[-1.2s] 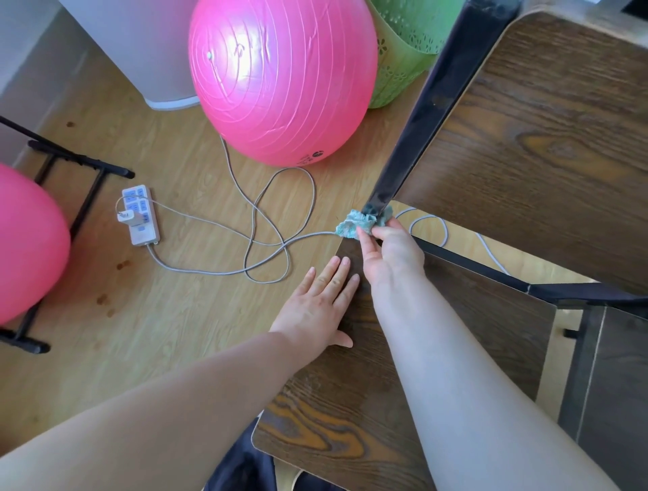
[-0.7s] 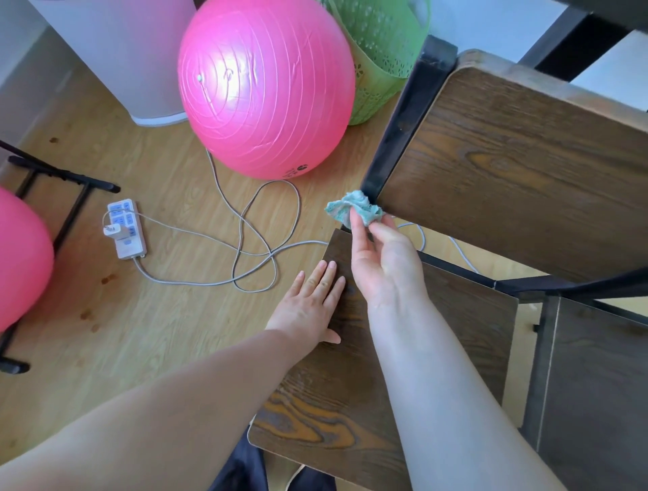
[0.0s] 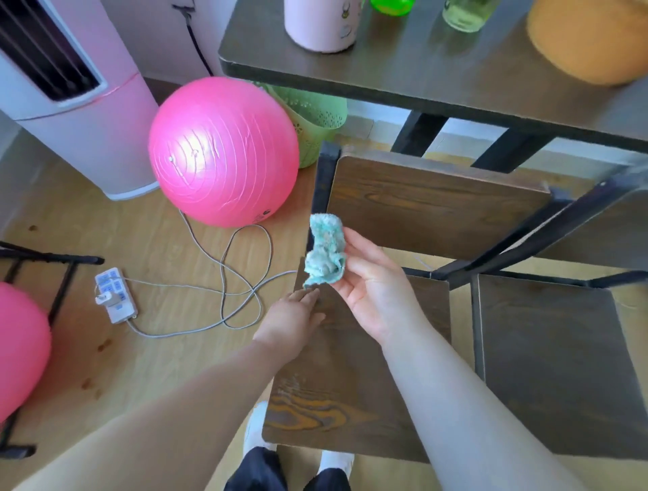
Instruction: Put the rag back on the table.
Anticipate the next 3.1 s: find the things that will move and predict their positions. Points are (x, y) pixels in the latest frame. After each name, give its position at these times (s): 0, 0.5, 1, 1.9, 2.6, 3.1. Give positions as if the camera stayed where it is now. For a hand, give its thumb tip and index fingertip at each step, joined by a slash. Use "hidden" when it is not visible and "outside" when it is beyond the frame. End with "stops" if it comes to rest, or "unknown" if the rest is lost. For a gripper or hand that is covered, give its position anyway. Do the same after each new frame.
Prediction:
light green rag: (325, 251) (412, 312) (545, 266) outside (529, 51) (477, 68)
left hand: (323, 311)/(319, 288) (377, 273)/(375, 283) (504, 218)/(514, 202) outside (492, 21)/(483, 27) (437, 56)/(432, 60)
right hand: (337, 258)/(335, 230) (428, 320)/(430, 283) (592, 270)/outside unknown

